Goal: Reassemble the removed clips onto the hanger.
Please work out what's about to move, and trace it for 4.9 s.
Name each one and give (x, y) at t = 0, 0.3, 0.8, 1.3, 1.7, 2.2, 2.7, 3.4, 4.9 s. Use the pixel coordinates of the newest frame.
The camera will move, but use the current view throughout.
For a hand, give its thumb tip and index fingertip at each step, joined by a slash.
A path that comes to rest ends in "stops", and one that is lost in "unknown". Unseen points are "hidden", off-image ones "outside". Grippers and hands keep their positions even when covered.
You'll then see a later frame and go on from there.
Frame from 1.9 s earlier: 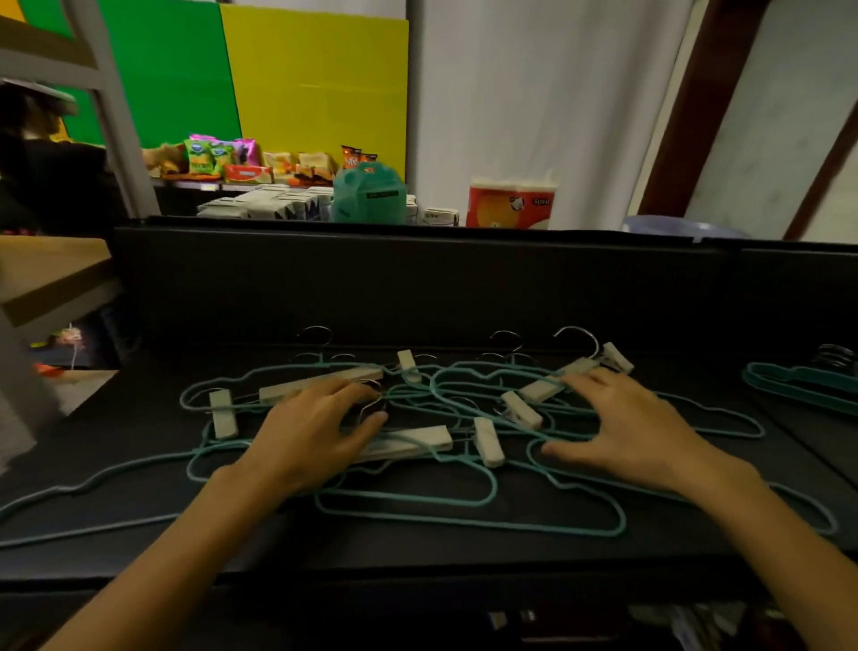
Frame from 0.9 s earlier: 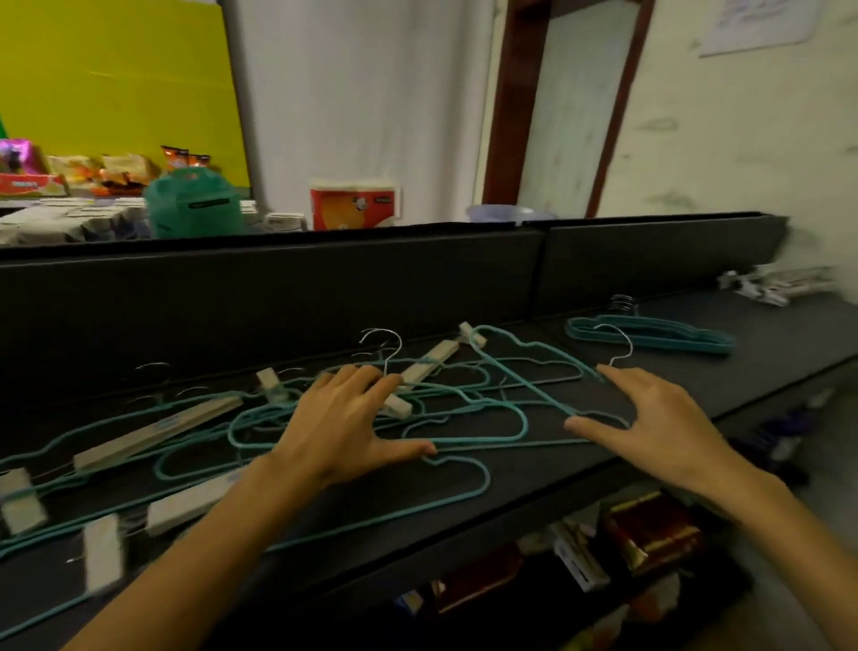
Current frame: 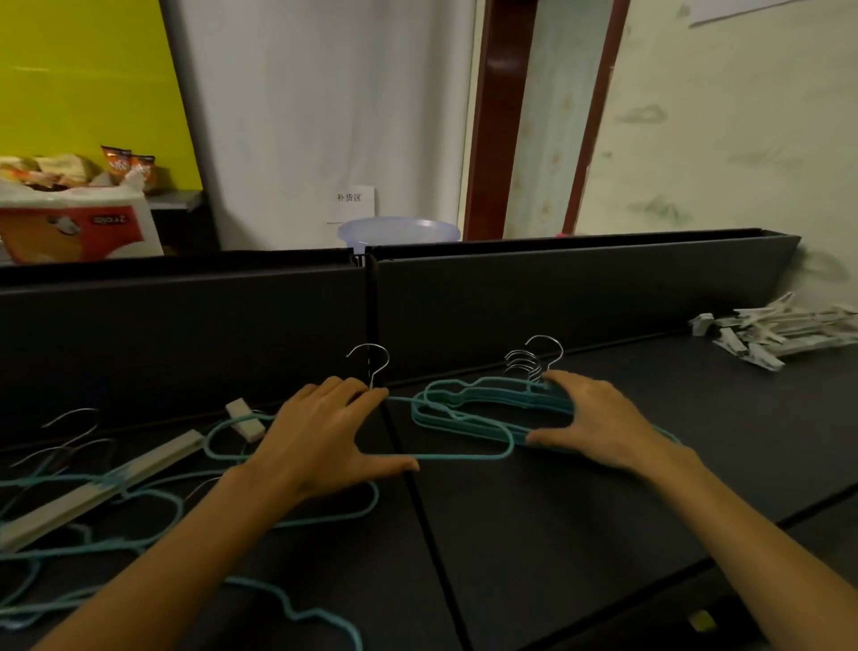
teal hanger: (359, 430) (371, 423) (436, 414) (544, 417) (538, 424) (535, 424) (526, 415) (526, 415) hidden
teal hanger: hidden hidden hidden hidden hidden hidden hidden outside (3, 475)
left hand: (416, 457)/(383, 389) (428, 445)/(393, 387) (488, 440)/(456, 373) (599, 444)/(563, 371) (594, 448)/(560, 374) (588, 451)/(557, 374) (579, 455)/(548, 375) (86, 523)/(103, 470) outside
right hand: (523, 439)/(540, 371) (517, 438)/(523, 372) (525, 441)/(530, 364) (717, 434)/(714, 375) (703, 415)/(689, 374) (668, 414)/(658, 374) (637, 402)/(628, 362) (166, 486)/(190, 412) outside/(12, 414)

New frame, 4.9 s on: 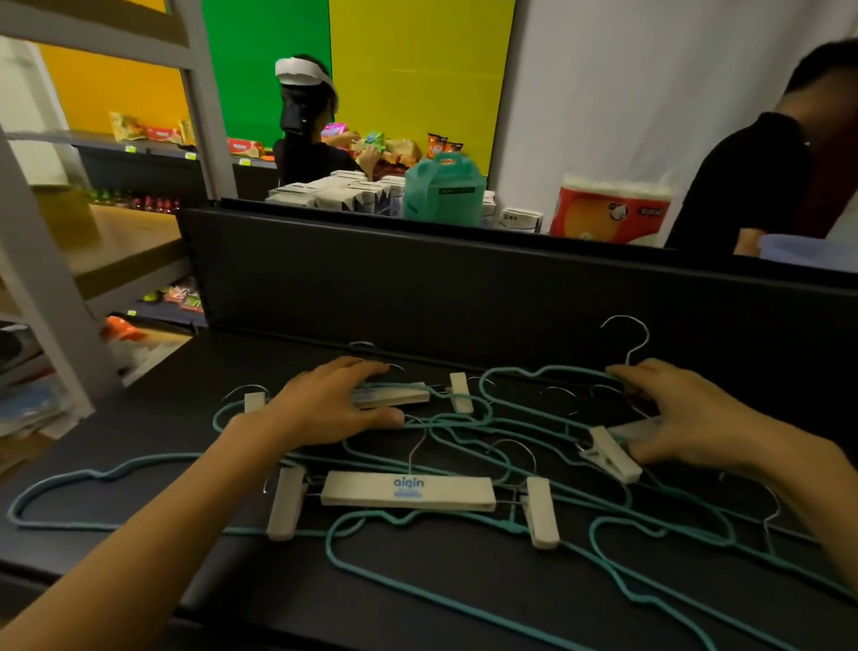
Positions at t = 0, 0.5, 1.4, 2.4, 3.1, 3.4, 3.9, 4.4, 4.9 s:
teal hanger: (617, 409) (634, 400) outside outside outside hidden hidden hidden hidden
teal hanger: (349, 407) (350, 385) (829, 479) outside outside outside outside outside outside
left hand: (403, 421)/(388, 364) (404, 416)/(388, 343) outside/(833, 421) outside outside outside outside outside outside
right hand: (613, 451)/(600, 361) (615, 437)/(618, 341) outside outside outside outside outside outside outside

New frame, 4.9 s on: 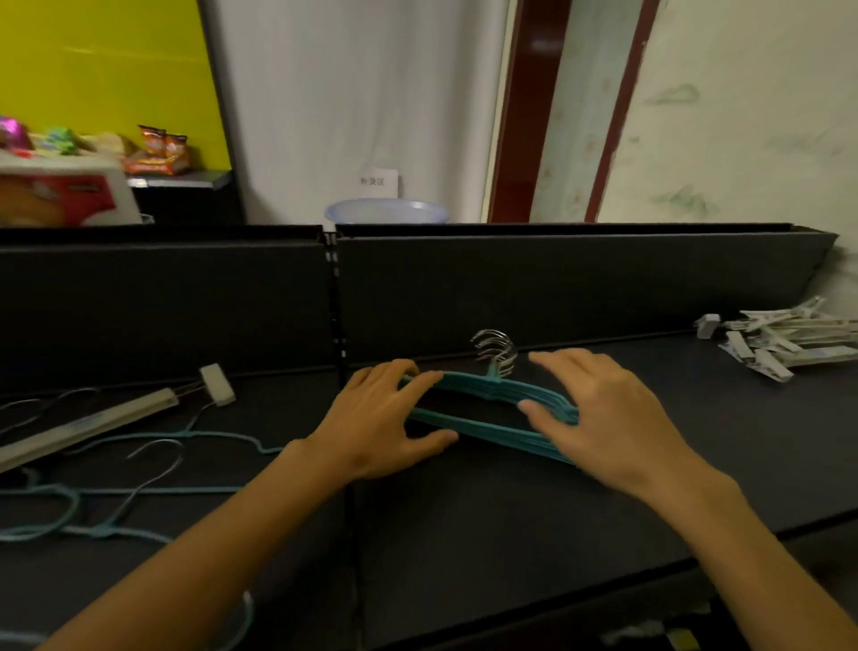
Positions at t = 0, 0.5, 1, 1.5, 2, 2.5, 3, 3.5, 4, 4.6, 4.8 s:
white clip hanger: outside outside outside outside outside outside (677, 516) (838, 338) outside outside outside
white clip hanger: (83, 428) (83, 428) (83, 428) (88, 426) (115, 420) (340, 467) outside outside outside (835, 302) (835, 302)
left hand: (456, 433)/(445, 361) outside outside outside outside (15, 483)/(62, 415) (715, 526)/(699, 452) (814, 348)/(786, 313) (820, 269)/(796, 253) (822, 275)/(796, 265) (822, 283)/(795, 277)
right hand: (521, 401)/(525, 347) (43, 464)/(101, 378) outside (64, 436)/(69, 392) (106, 435)/(73, 404) (310, 489)/(305, 435) outside outside outside/(843, 285) (810, 311)/(785, 288) outside/(852, 274)

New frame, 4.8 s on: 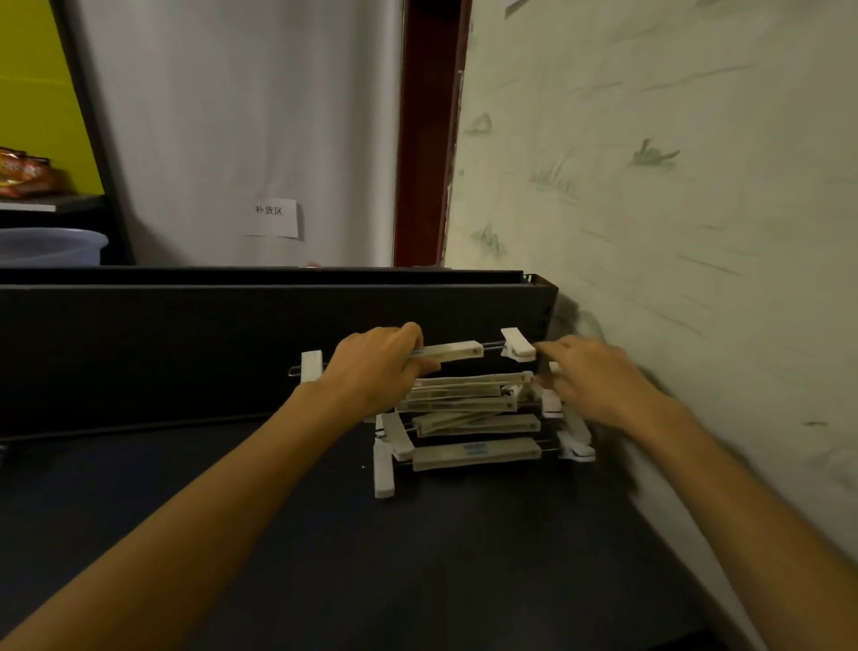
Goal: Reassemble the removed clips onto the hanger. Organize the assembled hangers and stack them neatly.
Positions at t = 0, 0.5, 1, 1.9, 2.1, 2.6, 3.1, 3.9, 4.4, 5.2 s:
white clip hanger: (413, 356) (454, 379) (424, 391) hidden hidden hidden hidden hidden hidden hidden
left hand: (439, 357)/(421, 347) (472, 376)/(455, 353) (41, 495)/(20, 456) unknown
right hand: (534, 373)/(530, 341) (539, 344)/(526, 305) (162, 463)/(181, 381) unknown

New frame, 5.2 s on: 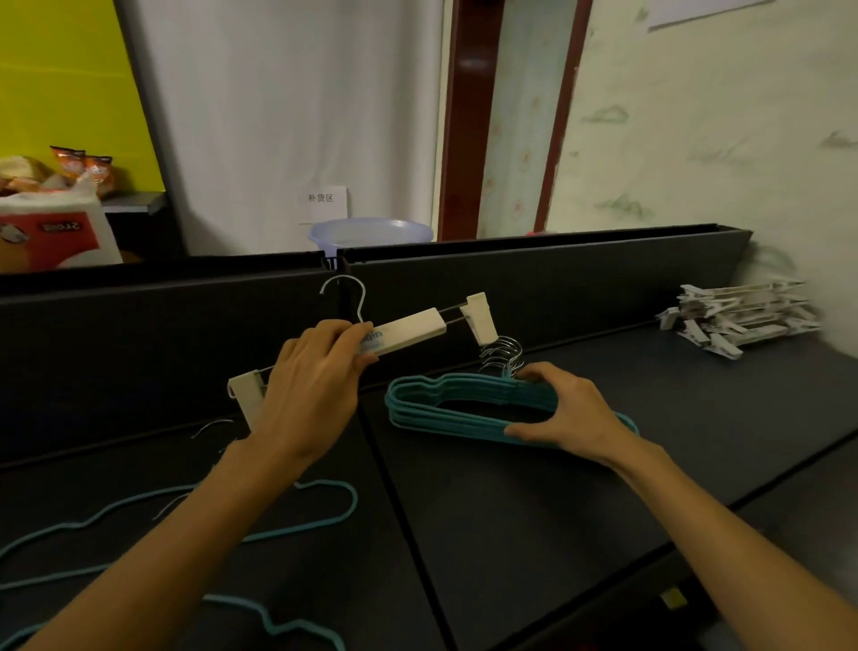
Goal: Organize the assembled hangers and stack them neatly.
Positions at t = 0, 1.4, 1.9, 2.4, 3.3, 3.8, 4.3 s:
white clip hanger: (369, 342) (762, 281) (732, 279) (751, 275) hidden hidden hidden
teal hanger: (509, 407) hidden hidden hidden (462, 379) stops
left hand: (366, 364)/(364, 328) (781, 284)/(784, 264) (747, 275)/(749, 274) (758, 280)/(748, 268) (466, 560)/(450, 542) outside outside
right hand: (505, 430)/(513, 372) outside (848, 317)/(835, 293) (830, 312)/(817, 284) (583, 478)/(556, 417) (121, 644)/(145, 539) outside/(40, 520)

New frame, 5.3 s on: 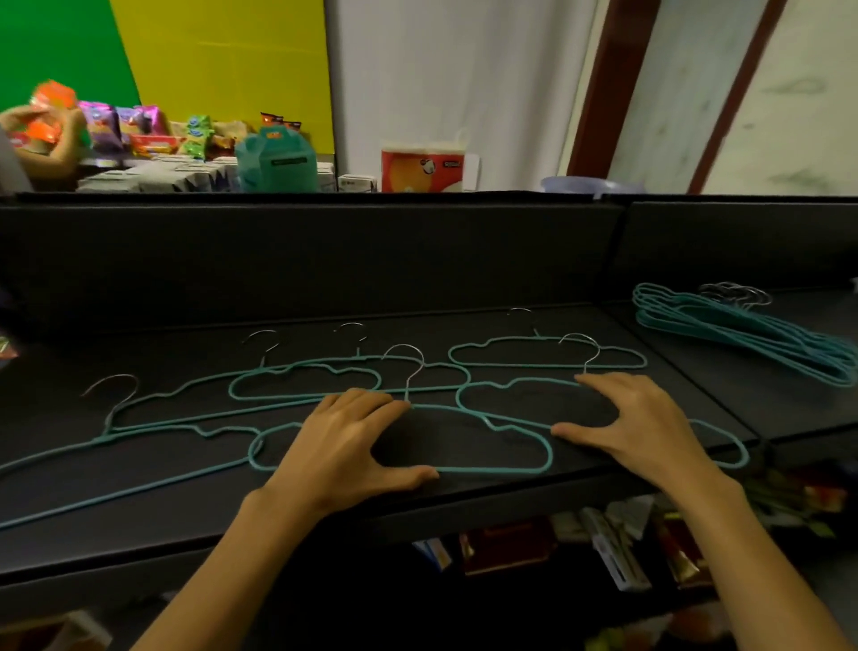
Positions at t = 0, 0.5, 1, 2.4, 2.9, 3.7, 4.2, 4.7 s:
teal hanger: (399, 440) (594, 410) (715, 365) (647, 315) (655, 315) (770, 309) (750, 315) (743, 316)
teal hanger: (601, 419) (814, 443) outside (758, 315) (766, 314) (777, 315) (769, 313) (759, 314)
left hand: (434, 470)/(409, 407) (637, 431)/(597, 384) (772, 390)/(712, 338) (676, 328)/(651, 292) (687, 328)/(659, 290) (830, 327)/(776, 284) (734, 341)/(721, 283) (714, 338)/(701, 286)
right hand: (556, 429)/(573, 375) (771, 437)/(787, 393) outside (742, 336)/(740, 286) (749, 342)/(742, 286) outside (808, 356)/(794, 290) (804, 354)/(793, 288)

